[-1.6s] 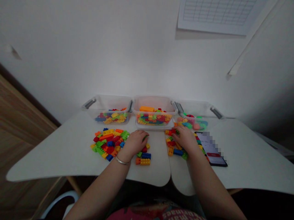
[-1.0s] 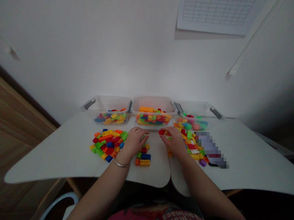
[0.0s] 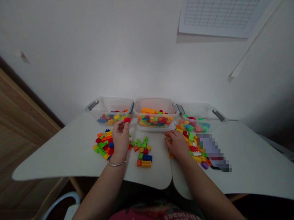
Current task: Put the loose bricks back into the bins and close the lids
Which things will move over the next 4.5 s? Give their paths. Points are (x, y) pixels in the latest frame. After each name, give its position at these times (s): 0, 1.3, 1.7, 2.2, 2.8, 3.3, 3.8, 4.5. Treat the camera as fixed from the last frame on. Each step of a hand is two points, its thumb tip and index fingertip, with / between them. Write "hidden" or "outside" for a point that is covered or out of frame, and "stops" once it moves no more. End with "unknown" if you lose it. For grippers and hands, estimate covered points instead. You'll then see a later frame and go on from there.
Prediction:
small light green brick: (146, 139) (146, 139) (146, 138) (146, 137) (148, 136) (158, 131) (170, 125) (161, 112)
left hand: (127, 121)/(125, 121) (132, 115)/(131, 113) (148, 137)/(145, 134) (149, 137)/(147, 136) (149, 138)/(151, 129) (155, 144)/(156, 131) (146, 136)/(147, 132) (146, 137)/(147, 137)
right hand: (167, 137)/(165, 135) (166, 138)/(163, 136) (166, 138)/(164, 136) (166, 137)/(164, 136) (165, 138)/(162, 136) (156, 143)/(153, 141) (171, 128)/(170, 125) (163, 108)/(164, 106)

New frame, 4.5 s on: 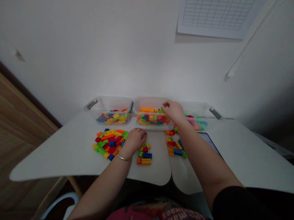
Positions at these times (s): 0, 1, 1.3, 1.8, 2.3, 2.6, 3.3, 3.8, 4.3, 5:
small orange brick: hidden hidden hidden hidden (159, 134) (154, 137) (164, 109) hidden hidden hidden
left hand: (145, 136)/(146, 135) (146, 136)/(146, 136) (146, 136)/(146, 136) (146, 136)/(146, 136) (152, 137)/(153, 134) (153, 139)/(155, 136) (149, 136)/(152, 135) (149, 137)/(152, 136) (150, 137)/(152, 137) (150, 139)/(151, 136)
right hand: (163, 107)/(163, 106) (170, 134)/(170, 132) (169, 135)/(169, 132) (171, 134)/(172, 133) (160, 135)/(159, 133) (156, 138)/(155, 135) (164, 112)/(164, 108) (159, 108)/(160, 107) (170, 109)/(168, 107) (165, 143)/(164, 139)

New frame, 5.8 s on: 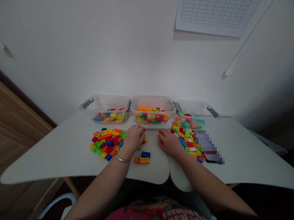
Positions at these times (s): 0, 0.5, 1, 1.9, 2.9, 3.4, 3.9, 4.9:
right hand: (161, 140)/(159, 138) (159, 136)/(154, 134) (166, 131)/(166, 128) (169, 130)/(173, 125) (164, 135)/(165, 130) (153, 133)/(152, 127) (165, 149)/(165, 135) (166, 142)/(163, 141)

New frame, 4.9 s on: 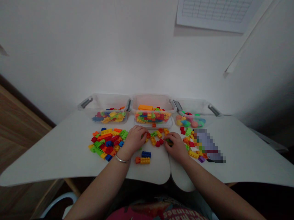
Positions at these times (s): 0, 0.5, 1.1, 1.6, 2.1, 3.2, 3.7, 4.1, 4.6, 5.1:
bunch of mixed colored bricks: (191, 141) (191, 141) (183, 136) (178, 132) (171, 132) (152, 134) (160, 137) stops
handful of blue and yellow bricks: (170, 142) (154, 136) (156, 143) stops
left hand: (146, 134)/(148, 134) (145, 133)/(148, 132) (145, 133)/(148, 131) (145, 133)/(148, 132) (145, 133)/(148, 132) (145, 130)/(150, 124) (147, 134)/(152, 129) stops
right hand: (166, 141)/(163, 140) (151, 137)/(148, 134) (174, 133)/(178, 125) (174, 133)/(178, 126) (170, 132)/(172, 129) (154, 131)/(153, 124) (186, 145)/(190, 137) (180, 137)/(179, 131) (179, 139)/(179, 133) (176, 140)/(177, 131)

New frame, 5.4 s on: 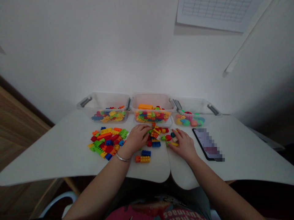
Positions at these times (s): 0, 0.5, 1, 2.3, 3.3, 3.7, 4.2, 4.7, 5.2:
red brick: hidden hidden (161, 131) (162, 103) hidden hidden hidden hidden hidden
right hand: (169, 142)/(172, 131) (164, 137)/(165, 132) (157, 132)/(159, 130) (158, 106)/(158, 103) (165, 103)/(163, 101) (155, 137)/(154, 131) (156, 137)/(154, 133) (158, 135)/(157, 132) (160, 133)/(161, 131)

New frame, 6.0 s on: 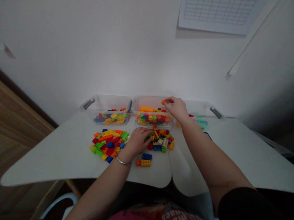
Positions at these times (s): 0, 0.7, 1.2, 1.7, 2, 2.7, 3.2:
small white brick: (160, 141) (160, 141) (160, 141) (162, 140) (168, 130) (169, 101) (162, 109)
right hand: (164, 103)/(164, 101) (174, 111)/(171, 109) (160, 141)/(160, 137) (161, 142)/(160, 140) (169, 131)/(171, 130) (167, 103)/(167, 100) (163, 107)/(162, 104)

